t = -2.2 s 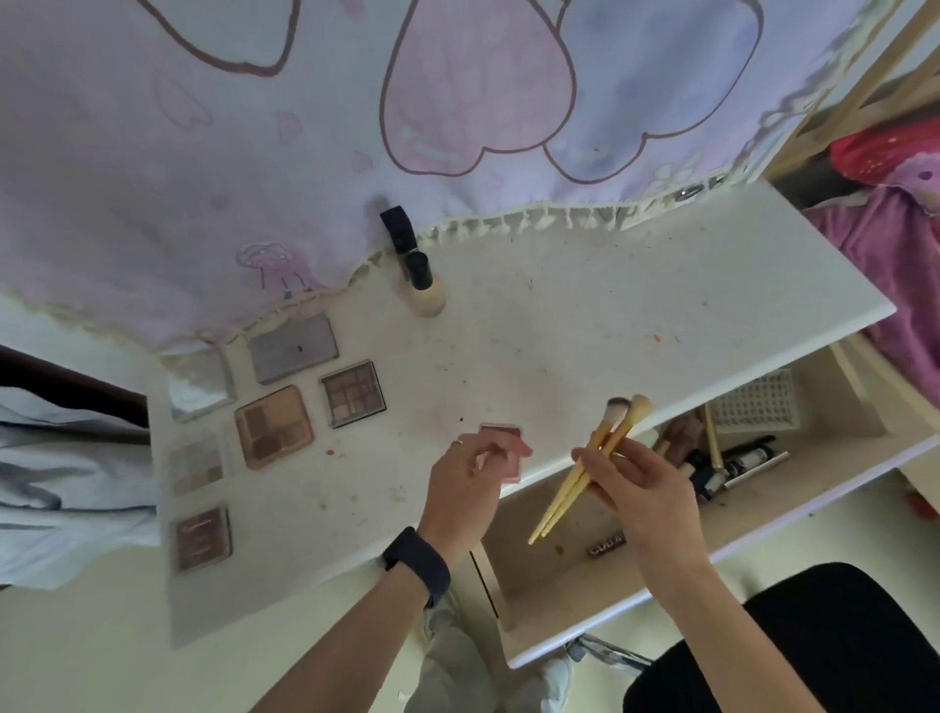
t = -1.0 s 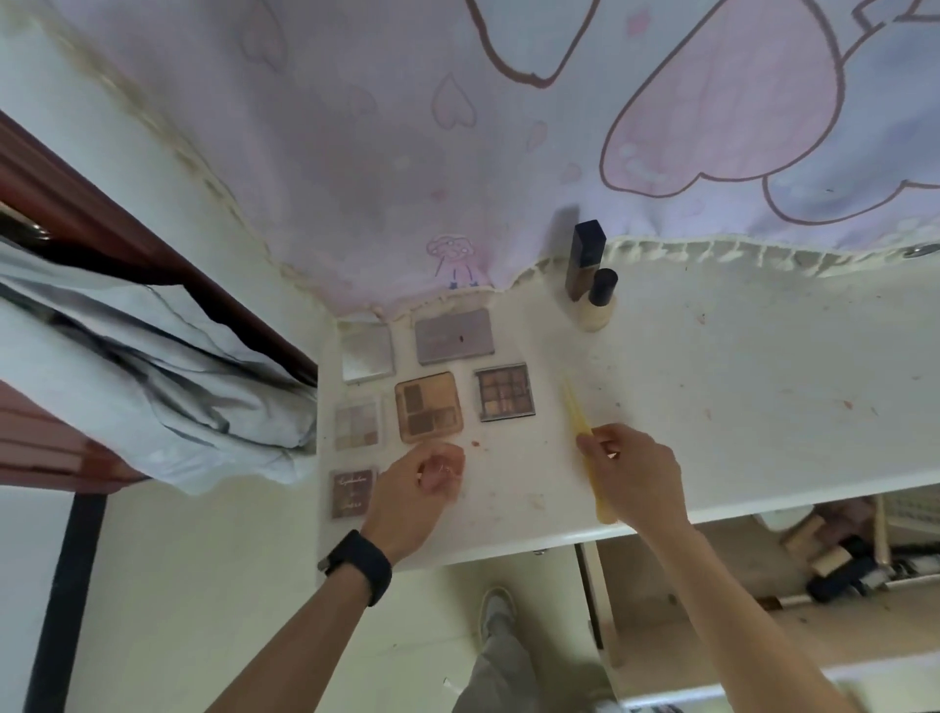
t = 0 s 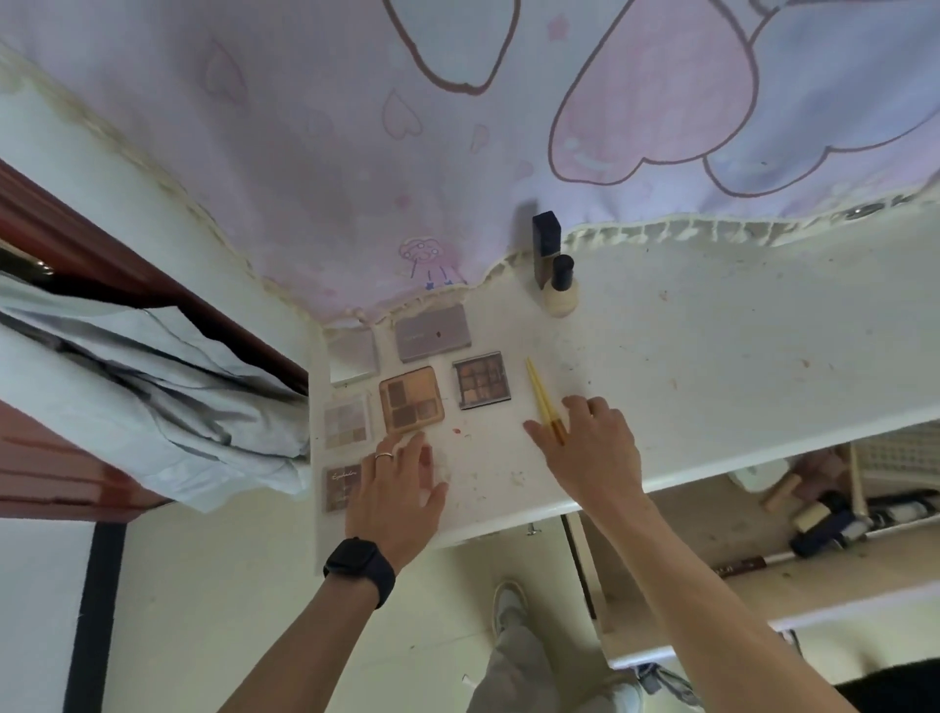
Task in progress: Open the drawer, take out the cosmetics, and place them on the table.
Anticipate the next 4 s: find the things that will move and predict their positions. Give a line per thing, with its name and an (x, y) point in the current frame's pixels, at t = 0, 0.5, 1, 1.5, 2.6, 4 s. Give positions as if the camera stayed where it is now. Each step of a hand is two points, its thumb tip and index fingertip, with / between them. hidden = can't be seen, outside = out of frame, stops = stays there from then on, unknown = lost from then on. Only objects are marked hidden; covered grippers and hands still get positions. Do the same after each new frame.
dark red lip gloss with silver cap: (754, 565) (754, 565) (768, 565) (779, 551) (661, 408) (508, 354)
white rounded cosmetic jar: (759, 476) (759, 476) (759, 476) (759, 476) (880, 521) (581, 330)
left hand: (442, 481)/(421, 435) (702, 596)/(714, 564) (755, 569)/(752, 563) (785, 539)/(781, 543) (660, 394)/(660, 391) (504, 340)/(509, 339)
right hand: (534, 418)/(568, 406) (797, 607)/(792, 598) (834, 601)/(827, 600) (836, 574)/(829, 586) (859, 516)/(874, 517) (587, 346)/(580, 313)

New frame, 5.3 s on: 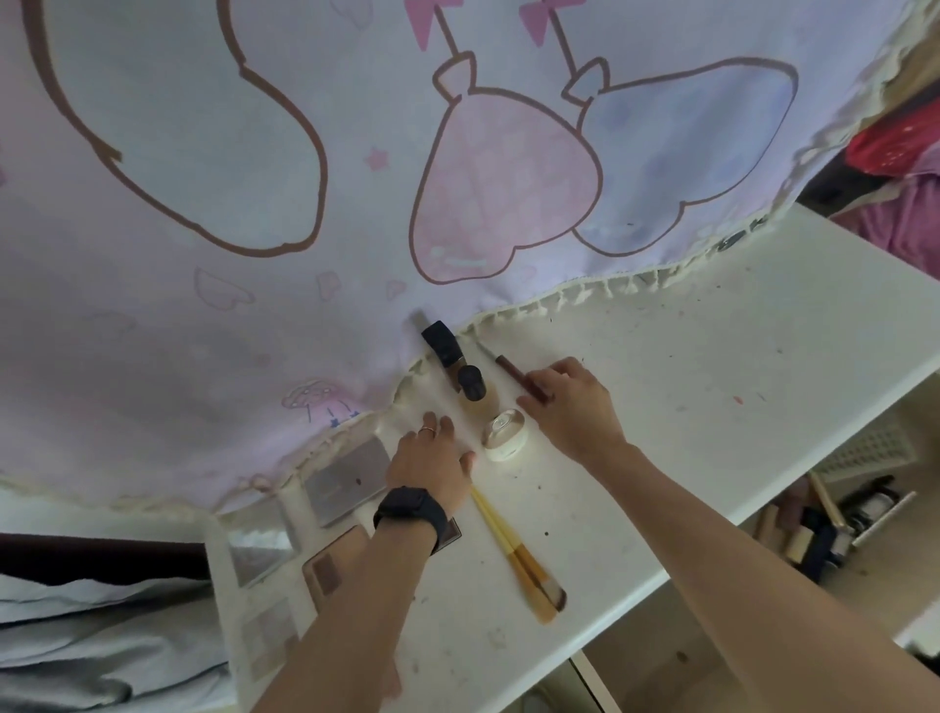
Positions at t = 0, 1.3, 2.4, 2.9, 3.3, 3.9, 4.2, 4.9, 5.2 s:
pair of pink lip gloss tubes: (780, 517) (778, 484) (868, 512) (606, 365) (555, 348) (548, 355) (530, 357) (534, 364) (534, 364)
gold mascara tube: (825, 500) (830, 480) (935, 504) (649, 367) (592, 348) (577, 360) (557, 354) (578, 341) (578, 341)
left hand: (467, 449)/(444, 413) (803, 498)/(765, 490) (888, 506)/(910, 536) (613, 354)/(632, 372) (560, 347)/(572, 361) (573, 410)/(534, 349) (574, 408)/(533, 346) (814, 508)/(825, 455) (853, 563)/(859, 517)
right hand: (523, 395)/(526, 382) (866, 513)/(870, 515) (929, 524)/(931, 499) (668, 385)/(662, 374) (610, 355)/(601, 340) (616, 395)/(604, 371) (596, 383)/(577, 368) (884, 549)/(863, 519) outside/(938, 558)

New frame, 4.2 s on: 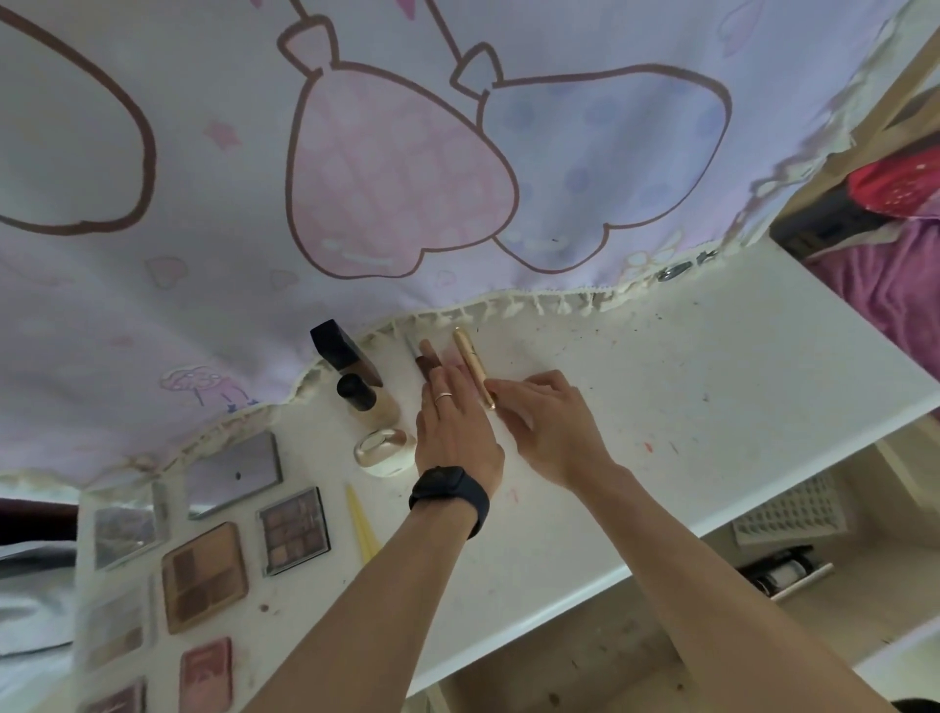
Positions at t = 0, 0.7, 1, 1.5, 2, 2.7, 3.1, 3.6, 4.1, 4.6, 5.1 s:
gold mascara tube: (474, 368) (512, 361) stops
clear false eyelash box: (789, 509) (789, 509) (789, 509) (789, 509) (803, 518) (835, 510) (738, 350) (702, 316) stops
small black tube with white label: (784, 575) (784, 575) (784, 575) (784, 575) (784, 575) (784, 575) (784, 575) (784, 575) (784, 575) (784, 575) (788, 610)
left hand: (478, 429)/(444, 358) (689, 584)/(714, 527) (737, 638)/(757, 589) (745, 596)/(752, 560) (767, 563)/(761, 493) (769, 479)/(775, 462) (653, 468)/(637, 403) (650, 472)/(634, 408) (652, 470)/(636, 409) (727, 632)/(720, 581) (706, 622)/(688, 603)
right hand: (504, 407)/(488, 388) (767, 632)/(751, 596) (840, 656)/(829, 646) (837, 647)/(815, 642) (838, 646)/(816, 651) (866, 551)/(844, 540) (755, 359)/(749, 378) (722, 319)/(727, 360) (788, 438)/(779, 448) (808, 603)/(773, 557) (782, 609)/(752, 578)

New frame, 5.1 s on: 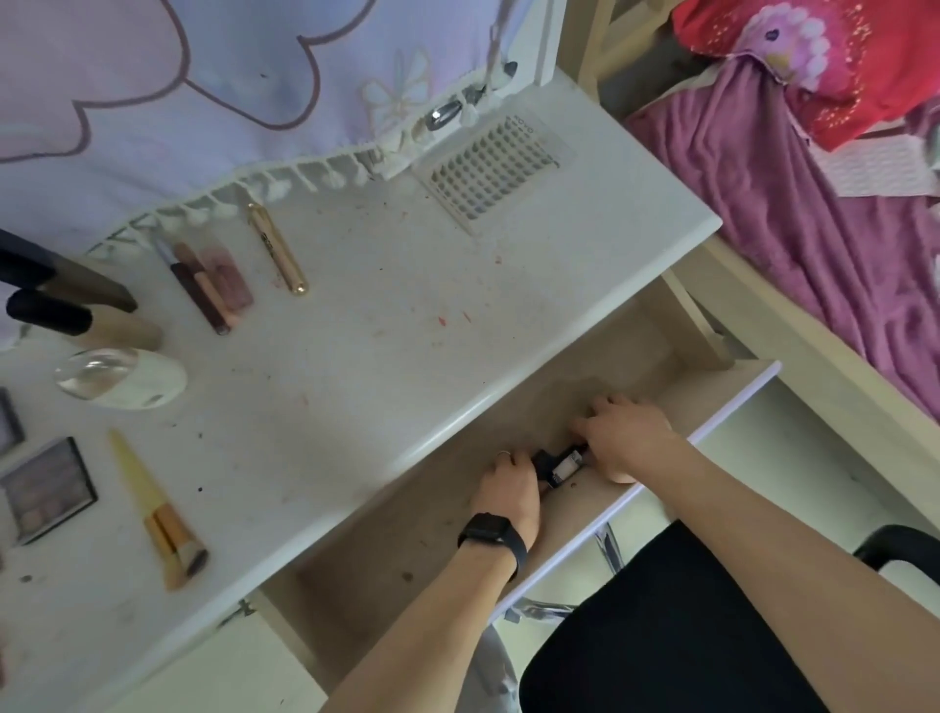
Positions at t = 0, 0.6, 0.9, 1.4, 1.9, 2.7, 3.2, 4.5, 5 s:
navy rectangular lipstick: hidden (533, 500) (435, 443) (283, 294) (270, 286) hidden hidden (261, 279) (261, 279)
beige concealer with black cap: hidden (514, 484) (398, 437) (240, 267) (212, 224) (304, 225) (316, 238) stops
small black tube with white label: (592, 456) (575, 499) (563, 530) hidden hidden (375, 243) (331, 215) (317, 220) (317, 220)
small black tube with white label: (568, 465) (562, 454) (514, 451) (352, 283) (318, 231) (297, 237) (285, 240) stops
slim silver-white makeup pen: (617, 425) (617, 425) (617, 425) (617, 425) (617, 425) (617, 425) (617, 425) (617, 425) (596, 438)
left hand: (534, 477)/(522, 464) (525, 491)/(512, 516) (422, 440)/(430, 432) (261, 267)/(237, 276) (237, 238)/(236, 253) (303, 203)/(294, 225) (316, 279)/(273, 212) (558, 477)/(578, 439) (548, 456)/(565, 422)
right hand: (598, 450)/(579, 430) (591, 448)/(594, 459) (550, 478)/(533, 483) (385, 299)/(392, 308) (347, 239)/(358, 251) (346, 195)/(355, 199) (315, 223)/(311, 196) (646, 450)/(630, 441) (629, 439)/(614, 428)

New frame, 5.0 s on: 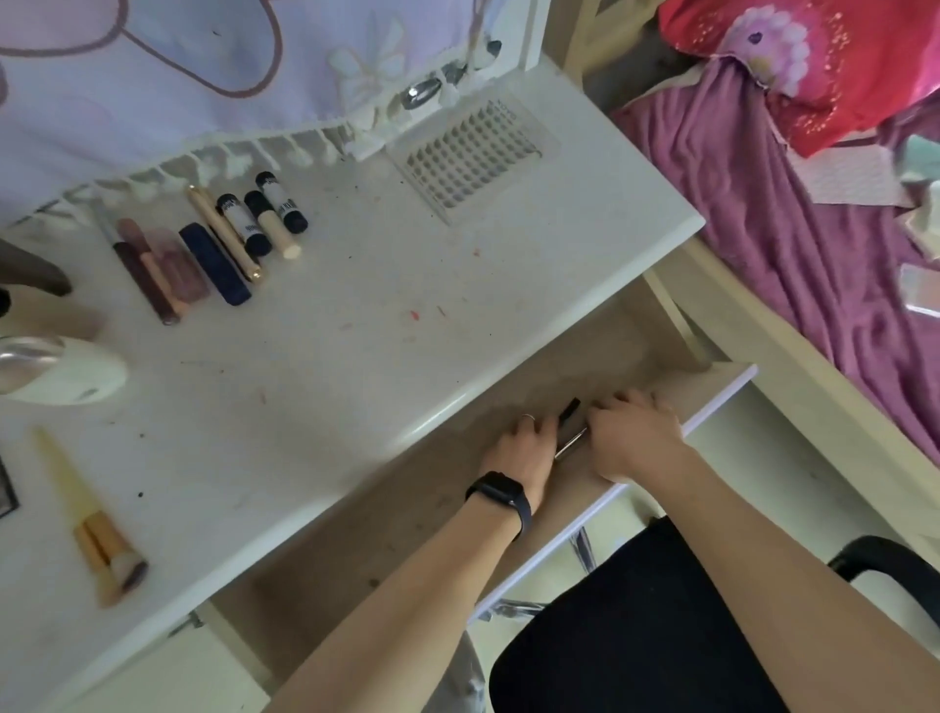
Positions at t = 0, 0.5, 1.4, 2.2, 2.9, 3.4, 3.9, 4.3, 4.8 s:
black eyeliner pencil: (564, 418) (505, 461) (346, 244) (309, 207) (303, 203) stops
slim silver-white makeup pen: (573, 440) (554, 467) (420, 270) (342, 223) (318, 196) stops
wooden drawer with lilac front: (492, 470) (492, 470) (492, 470) (492, 470) (492, 470) (461, 497) (456, 496) (456, 473) (451, 428)
left hand: (524, 457)/(542, 423) (492, 503)/(505, 455) (348, 234)/(322, 227) (266, 273)/(256, 206) (342, 348)/(339, 269) (376, 463)/(400, 395) (381, 461)/(404, 392) (387, 468)/(404, 392) (380, 497)/(399, 391)
right hand: (606, 441)/(591, 429) (580, 451)/(567, 431) (433, 294)/(432, 278) (325, 244)/(326, 206) (413, 323)/(409, 279) (524, 538)/(556, 532) (523, 507)/(528, 545) (544, 503)/(539, 493) (459, 426)/(451, 431)

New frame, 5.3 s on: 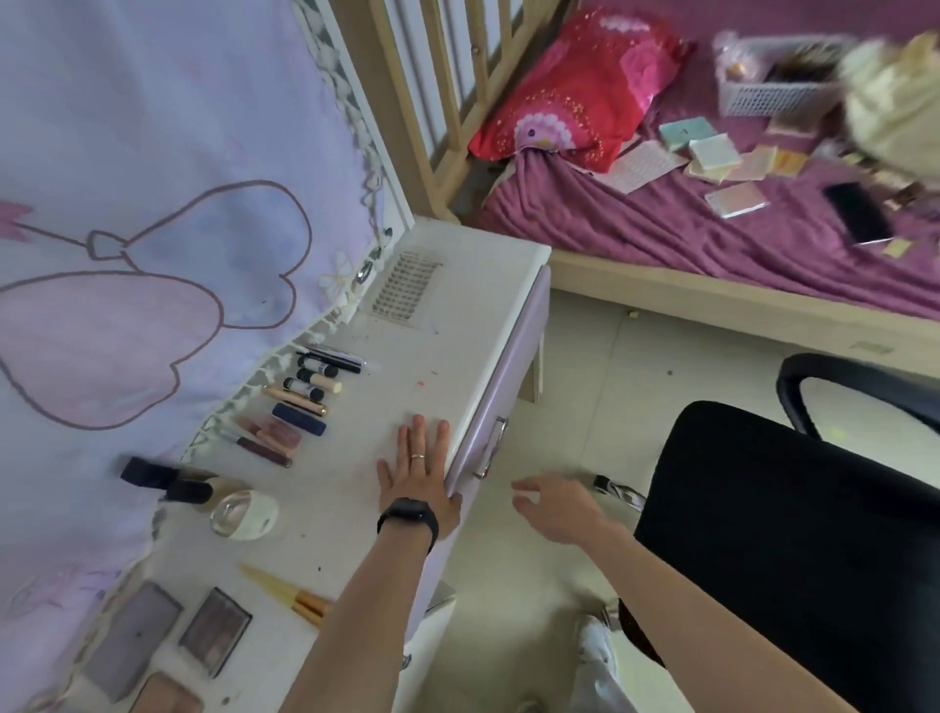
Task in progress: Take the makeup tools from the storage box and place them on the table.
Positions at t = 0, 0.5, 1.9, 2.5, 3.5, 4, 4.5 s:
left hand: (455, 487)/(433, 420) outside unknown
right hand: (513, 492)/(508, 480) outside unknown

